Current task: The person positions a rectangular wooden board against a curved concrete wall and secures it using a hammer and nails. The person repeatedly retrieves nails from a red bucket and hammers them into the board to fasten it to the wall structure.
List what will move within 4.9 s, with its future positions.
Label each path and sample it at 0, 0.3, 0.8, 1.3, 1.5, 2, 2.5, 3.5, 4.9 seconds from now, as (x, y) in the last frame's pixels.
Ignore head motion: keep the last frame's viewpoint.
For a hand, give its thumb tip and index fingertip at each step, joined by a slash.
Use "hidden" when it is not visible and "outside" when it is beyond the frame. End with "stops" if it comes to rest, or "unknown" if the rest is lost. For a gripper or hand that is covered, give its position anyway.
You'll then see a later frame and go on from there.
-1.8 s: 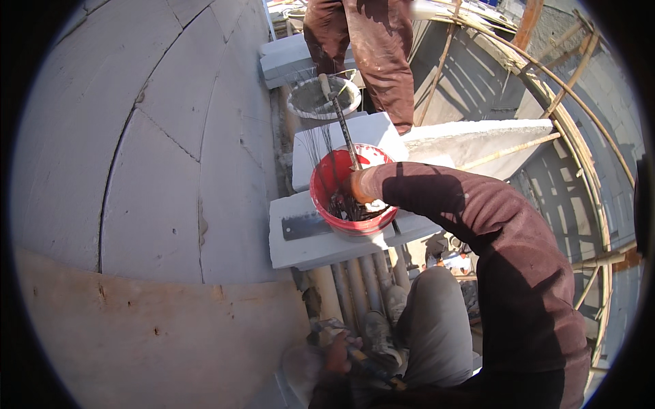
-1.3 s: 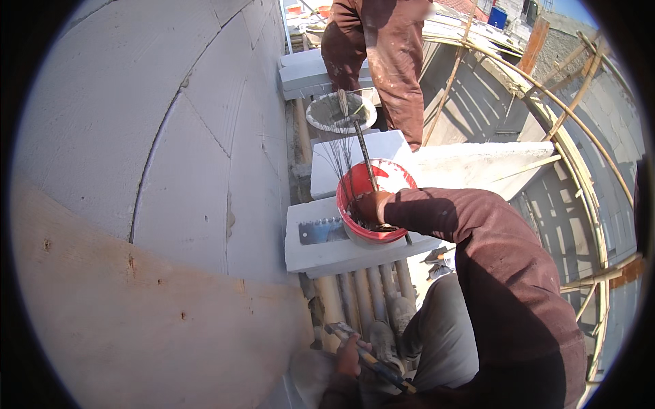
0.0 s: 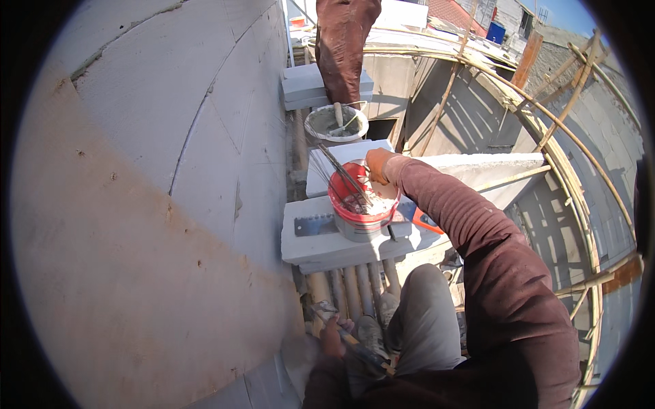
hatchet with taped wooden handle: (346, 335) (327, 319) (340, 322) (336, 320) (329, 319) (344, 280) (344, 290) (336, 308) (311, 285)
handful of dark nails: hidden (358, 233) (336, 295) (335, 309) (335, 315) (335, 330) (328, 328) (294, 326) (289, 323)
left hand: (335, 317)/(338, 317) (318, 305)/(325, 286) (319, 303)/(334, 278) (314, 306)/(327, 297) (305, 311)/(332, 307) (324, 322)/(327, 316) (319, 321)/(319, 313) (300, 318)/(308, 325) (295, 315)/(293, 321)
right hand: (372, 180)/(373, 176) (360, 227)/(360, 234) (341, 303)/(349, 305) (360, 337)/(361, 318) (361, 345)/(358, 337) (362, 334)/(365, 318) (360, 340)/(366, 324) (339, 319)/(345, 320) (307, 285)/(314, 292)

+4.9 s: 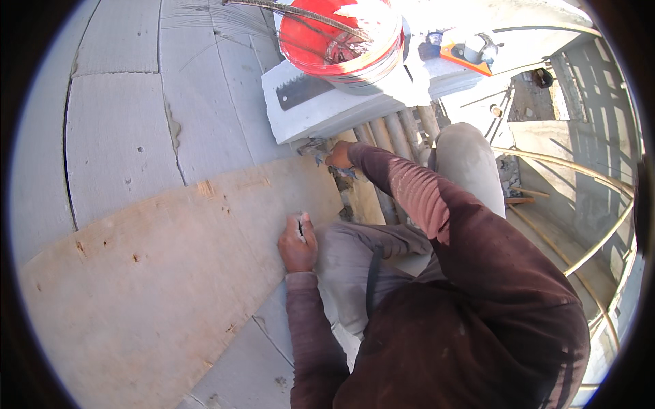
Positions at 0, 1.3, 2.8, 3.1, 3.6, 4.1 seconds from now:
hatchet with taped wooden handle: (330, 158) (339, 167) (338, 167) (345, 163) (334, 189) (307, 253)
handful of dark nails: (301, 227) (302, 231) (303, 234) (308, 227) (310, 209) hidden
left hand: (305, 216)/(306, 221) (307, 219)/(305, 223) (309, 222)/(308, 226) (315, 217)/(312, 221) (311, 203)/(306, 203) (313, 198)/(308, 197)
right hand: (323, 161)/(335, 165) (345, 180)/(346, 177) (349, 174)/(350, 167) (359, 176)/(357, 167) (377, 175)/(383, 162) (374, 288)/(375, 267)

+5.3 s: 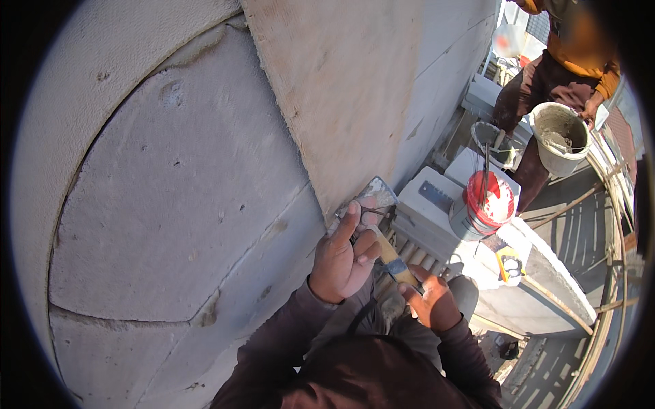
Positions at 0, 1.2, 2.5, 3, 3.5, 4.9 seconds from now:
hatchet with taped wooden handle: (387, 247) (404, 242) (411, 239) (376, 214) (368, 217) (377, 234)
handful of dark nails: (366, 217) (347, 238) (345, 243) (334, 243) hidden (361, 151)
single dark nail: hidden (355, 196) (354, 201) (350, 195) (328, 197) (328, 197)
left hand: (347, 207)/(367, 204) (334, 197)/(351, 194) (332, 198)/(348, 198) (334, 204)/(359, 203) (408, 110)/(392, 92) (392, 113)/(371, 83)
right hand: (400, 290)/(407, 271) (404, 287)/(408, 270) (405, 277)/(413, 258) (385, 250)/(386, 236) (375, 256)/(380, 242) (382, 267)/(382, 250)

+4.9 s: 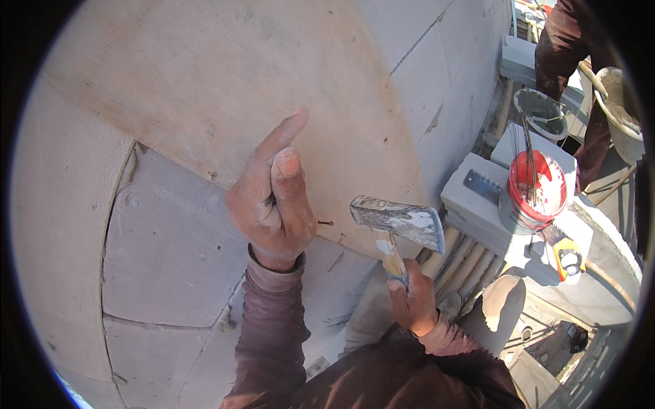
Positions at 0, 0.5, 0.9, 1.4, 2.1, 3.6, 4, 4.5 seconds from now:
hatchet with taped wooden handle: (389, 247) (395, 251) (375, 252) (359, 248) (448, 273) (417, 278) (480, 248) (466, 212)
handful of dark nails: (272, 199) (275, 196) (278, 200) (280, 190) (402, 291) (381, 279) (421, 199) (419, 185)
single dark nail: hidden hidden hidden hidden hidden (383, 250) (423, 162) (416, 151)
left hand: (282, 156)/(286, 116) (291, 151)/(296, 113) (298, 149)/(302, 112) (293, 147)/(297, 112) (397, 270)/(417, 264) (379, 246)/(386, 252) (415, 161)/(425, 160) (409, 148)/(415, 147)
right hand: (392, 283)/(397, 263) (394, 284)/(404, 263) (382, 283)/(391, 267) (374, 283)/(381, 263) (414, 306)/(432, 293) (410, 297)/(422, 281) (456, 273)/(468, 268) (453, 240)/(469, 222)

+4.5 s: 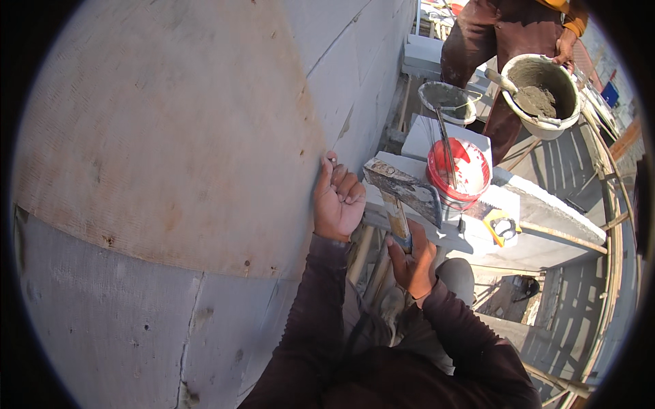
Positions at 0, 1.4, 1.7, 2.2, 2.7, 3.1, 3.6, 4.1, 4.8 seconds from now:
hatchet with taped wooden handle: (396, 213) (420, 249) (359, 204) (348, 190) (383, 230) (368, 261) (354, 272) (345, 279) (370, 287)
handful of dark nails: (341, 196) (349, 310) (344, 312) (347, 316) (340, 301) (348, 308) (320, 297) (317, 296) (315, 301)
single dark nail: hidden hidden hidden hidden hidden (353, 283) (313, 263) (311, 265) (307, 268)
left hand: (323, 159)/(330, 157) (342, 287)/(361, 300) (341, 300)/(353, 310) (347, 299)/(350, 307) (333, 288)/(342, 290) (341, 287)/(353, 284) (305, 268)/(316, 264) (302, 268)/(311, 264) (303, 274)/(317, 271)
right hand: (389, 243)/(401, 222) (379, 227)/(387, 221) (358, 221)/(364, 213) (354, 214)/(361, 208) (375, 260)/(379, 252) (354, 293)/(355, 283) (344, 298)/(350, 286) (352, 302)/(354, 295) (361, 302)/(359, 289)

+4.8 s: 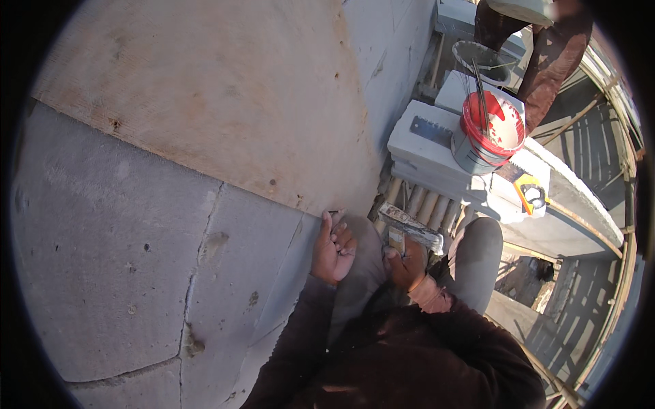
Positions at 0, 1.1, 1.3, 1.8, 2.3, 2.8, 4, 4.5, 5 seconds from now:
hatchet with taped wooden handle: (397, 235) (401, 221) (370, 233) (375, 235) (375, 235) (380, 242) (431, 197) (385, 273) (369, 280)
handful of dark nails: (339, 246) (335, 239) (332, 235) (328, 236) (326, 235) (356, 300) hidden hidden hidden
left hand: (328, 216)/(343, 214) (333, 218)/(343, 209) (331, 217)/(344, 204) (327, 221)/(339, 207) (325, 220)/(336, 211) (356, 285)/(362, 295) (357, 264)/(362, 269) (344, 288)/(349, 292) (346, 291)/(350, 293)
right hand: (387, 250)/(385, 237) (395, 245)/(393, 244) (377, 251)/(380, 242) (377, 247)/(378, 238) (375, 243)/(372, 237) (368, 247)/(375, 244) (427, 183)/(422, 190) (391, 254)/(383, 258) (366, 258)/(358, 266)

